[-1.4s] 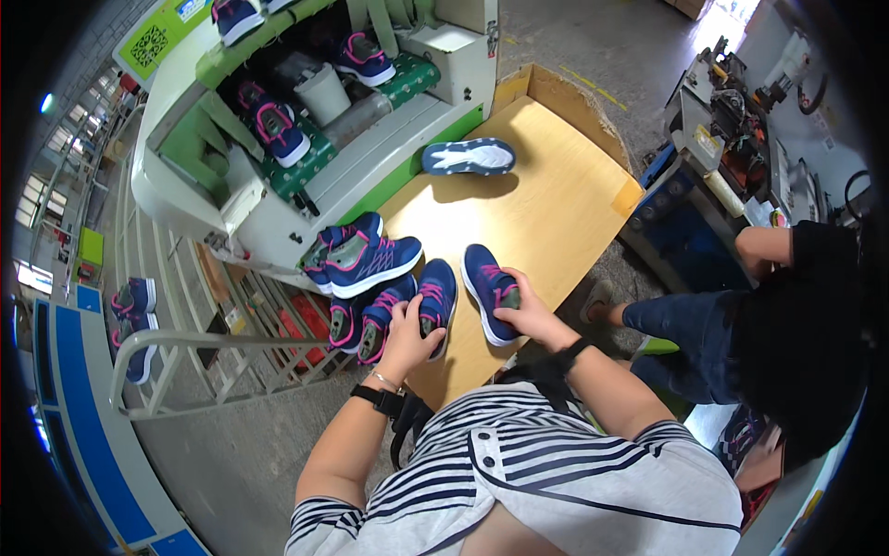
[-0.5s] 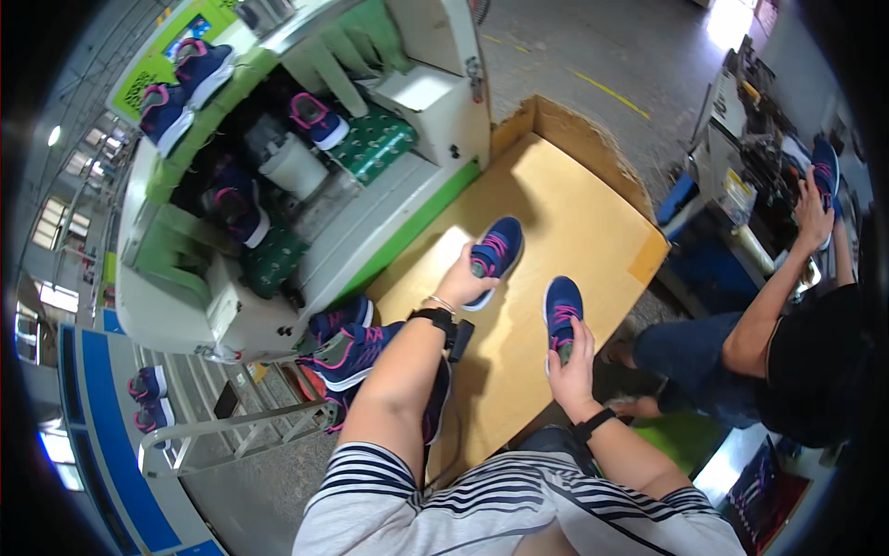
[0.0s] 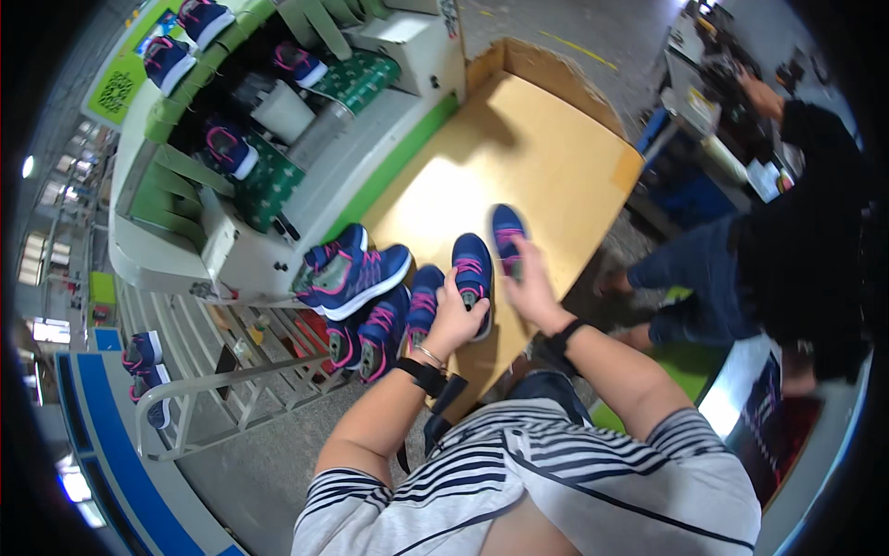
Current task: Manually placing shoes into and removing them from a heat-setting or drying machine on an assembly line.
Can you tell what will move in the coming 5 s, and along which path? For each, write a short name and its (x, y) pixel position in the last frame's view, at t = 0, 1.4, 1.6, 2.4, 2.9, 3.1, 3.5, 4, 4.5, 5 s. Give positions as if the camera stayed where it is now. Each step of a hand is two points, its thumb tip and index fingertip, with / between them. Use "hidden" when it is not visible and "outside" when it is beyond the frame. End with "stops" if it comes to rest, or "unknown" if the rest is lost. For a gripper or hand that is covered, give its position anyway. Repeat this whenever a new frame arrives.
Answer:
navy sneaker with pink laces: (510, 242) (510, 264) (510, 264) (510, 264) (510, 264) (510, 264) (510, 264) (513, 262) (511, 261) (346, 61)
navy sneaker with pink laces: (471, 279) (474, 299) stops
navy sneaker with pink laces: hidden (418, 205) (418, 205) (418, 205) (418, 205) (418, 205) (419, 210) (440, 224) (457, 249) (265, 153)
left hand: (484, 302)/(448, 270) (431, 298)/(429, 274) (437, 295)/(434, 270) (438, 304)/(434, 279) (444, 314)/(438, 286) (448, 320)/(440, 289) (369, 204)/(356, 204) (411, 221)/(386, 194) (452, 256)/(422, 229) (257, 153)/(237, 148)
right hand: (512, 275)/(518, 237) outside outside outside (556, 502)/(568, 492) (531, 483)/(540, 470) (531, 398)/(537, 381) (496, 313)/(533, 264) (516, 294)/(539, 251) (365, 63)/(376, 24)

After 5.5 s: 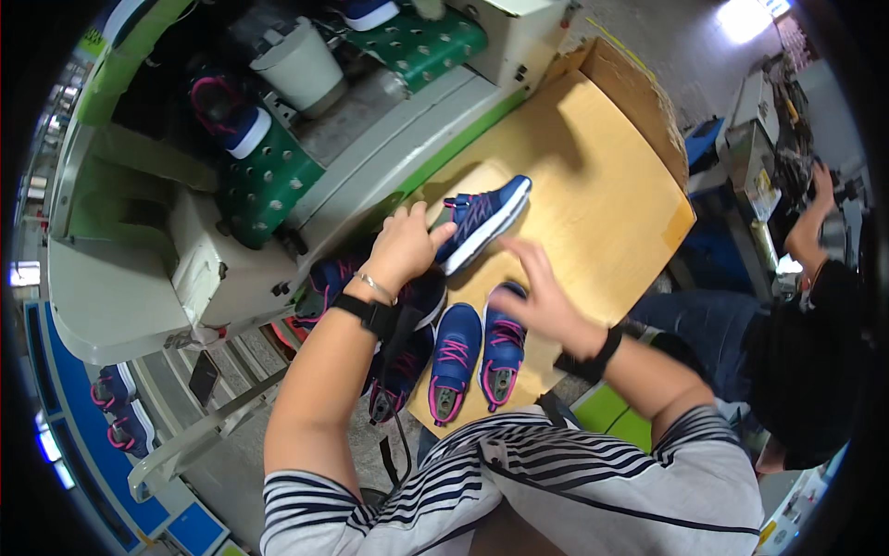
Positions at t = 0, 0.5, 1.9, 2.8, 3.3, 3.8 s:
navy sneaker with pink laces: (453, 361) (453, 361) (453, 361) (453, 361) (492, 367) (505, 303)
navy sneaker with pink laces: (503, 343) (522, 348) (356, 9) stops
navy sneaker with pink laces: (481, 222) (537, 246) (220, 151) stops
navy sneaker with pink laces: hidden hidden (555, 123) (510, 317) (312, 288) (282, 199)
left hand: (448, 228)/(421, 205) (506, 279)/(518, 221) (412, 362)/(387, 325) (515, 306)/(497, 266) (307, 291)/(258, 221) (285, 160)/(223, 156)
right hand: (491, 300)/(501, 241) (536, 374)/(548, 331) (485, 156)/(525, 115) (494, 393)/(509, 353) (505, 383)/(511, 343) (537, 316)/(557, 271)

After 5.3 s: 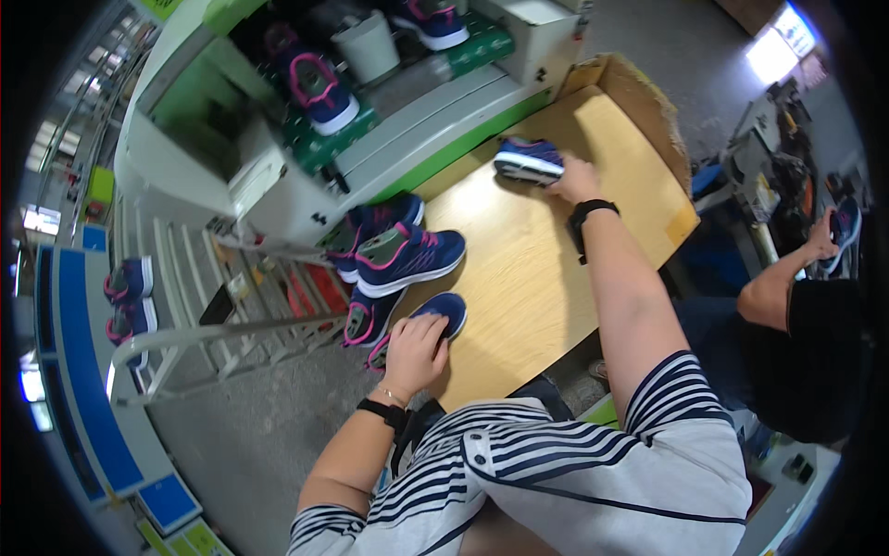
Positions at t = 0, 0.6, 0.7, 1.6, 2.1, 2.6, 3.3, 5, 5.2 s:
navy sneaker with pink laces: (428, 325) (443, 298) (443, 296) (425, 313) stops
navy sneaker with pink laces: (531, 160) (535, 283) (541, 281) (483, 315) stops
navy sneaker with pink laces: hidden hidden hidden (634, 543) (634, 543) (634, 543) (634, 543) (524, 464) (509, 439)
left hand: (441, 345)/(442, 322) (441, 319)/(445, 287) (437, 319)/(437, 285) (413, 309)/(415, 269) (422, 317)/(417, 268) (422, 318)/(417, 269) (438, 366)/(456, 338) (536, 462)/(543, 442) (500, 416)/(506, 414)
right hand: (540, 191)/(550, 162) (532, 296)/(551, 257) (514, 284)/(539, 259) (459, 497)/(459, 497) (467, 474)/(475, 471) (468, 493)/(470, 493) (487, 508)/(489, 503) (547, 463)/(558, 432) (512, 487)/(533, 441)

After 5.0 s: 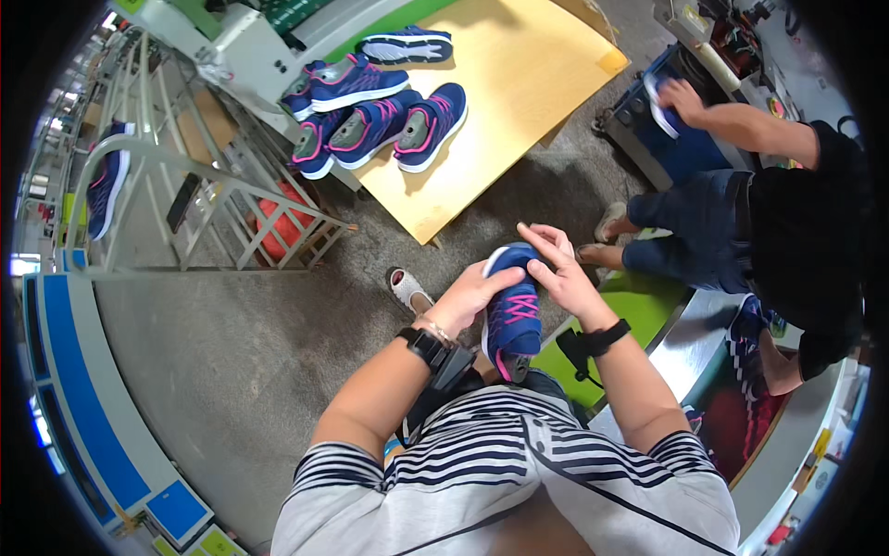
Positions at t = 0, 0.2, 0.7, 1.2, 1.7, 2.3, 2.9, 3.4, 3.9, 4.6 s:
navy sneaker with pink laces: (511, 309) (491, 293) (488, 291) (488, 310) (523, 281) (436, 224) (443, 227) (435, 226) (433, 224) (443, 214)
left hand: (520, 275)/(524, 262) (472, 251)/(480, 257) (467, 242)/(475, 249) (467, 237)/(484, 244) (468, 232)/(492, 217) (411, 223)/(374, 201) (385, 200)/(392, 206) (375, 217)/(390, 215) (378, 216)/(388, 210) (424, 242)/(418, 207)
right hand: (534, 277)/(536, 236) (503, 334)/(517, 282) (497, 310)/(513, 278) (494, 321)/(504, 272) (546, 281)/(513, 238) (464, 247)/(477, 193) (450, 249)/(472, 192) (449, 254)/(463, 188) (450, 250)/(461, 184) (447, 241)/(457, 180)

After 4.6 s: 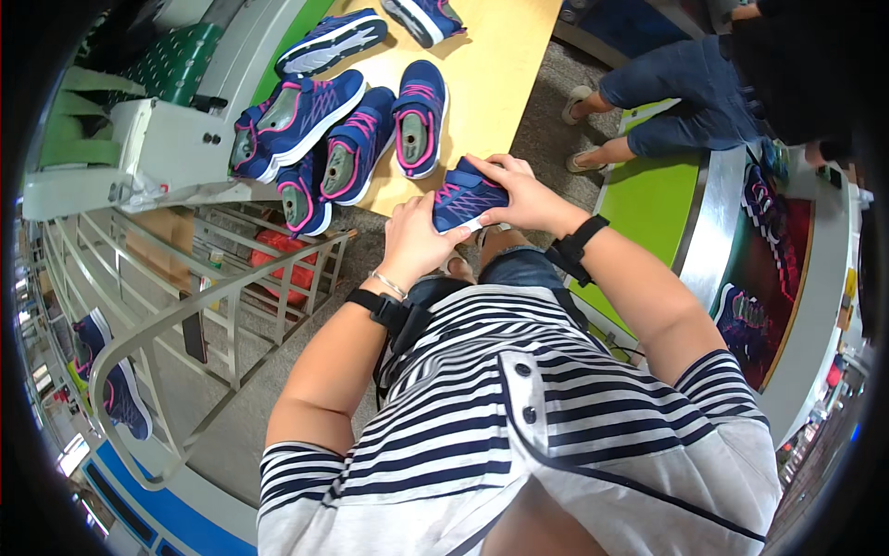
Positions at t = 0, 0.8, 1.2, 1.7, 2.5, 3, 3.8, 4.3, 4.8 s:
navy sneaker with pink laces: (468, 197) (464, 202) (448, 196) (444, 224) (434, 225) (436, 222) (431, 222) (443, 187) (314, 188)
left hand: (468, 236)/(440, 201) (448, 237)/(421, 190) (437, 233)/(388, 181) (417, 224)/(386, 199) (425, 211)/(405, 196) (381, 205)/(390, 190) (399, 218)/(408, 198) (381, 184)/(352, 142) (309, 235)/(343, 177)
right hand: (487, 224)/(469, 158) (495, 201)/(481, 194) (499, 156)/(459, 154) (482, 213)/(470, 190) (436, 216)/(446, 203) (440, 206)/(444, 194) (427, 211)/(426, 201) (438, 132)/(422, 165) (402, 115)/(445, 95)

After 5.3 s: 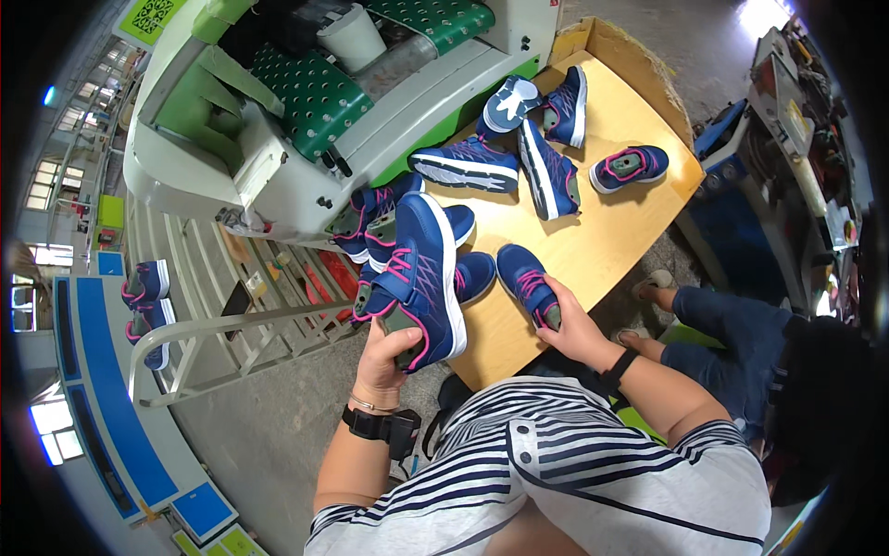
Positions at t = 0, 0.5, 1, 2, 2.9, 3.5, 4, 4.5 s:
navy sneaker with pink laces: (469, 275) (469, 275) (469, 275) (469, 275) (544, 283) (595, 260) hidden hidden
navy sneaker with pink laces: (531, 286) (443, 9) outside hidden hidden hidden hidden hidden
navy sneaker with pink laces: (417, 282) (308, 82) (295, 42) (295, 42) hidden hidden hidden hidden
navy sneaker with pink laces: (628, 168) (628, 168) (628, 168) (416, 305) (352, 249) (281, 64) stops
navy sneaker with pink laces: hidden hidden hidden hidden (478, 198) (478, 198) (478, 198) (479, 217)
left hand: (415, 333)/(408, 280) (318, 80)/(293, 70) (380, 108)/(355, 77) (421, 353)/(387, 289) (369, 276)/(325, 238) (300, 53)/(260, 73) (344, 317)/(326, 305) (372, 309)/(358, 296)
right hand: (541, 328)/(549, 277) (455, 23)/outside (499, 110)/(491, 87) (576, 318)/(571, 300) (533, 333)/(536, 297) (619, 278)/(628, 238) outside (496, 246)/(494, 208)

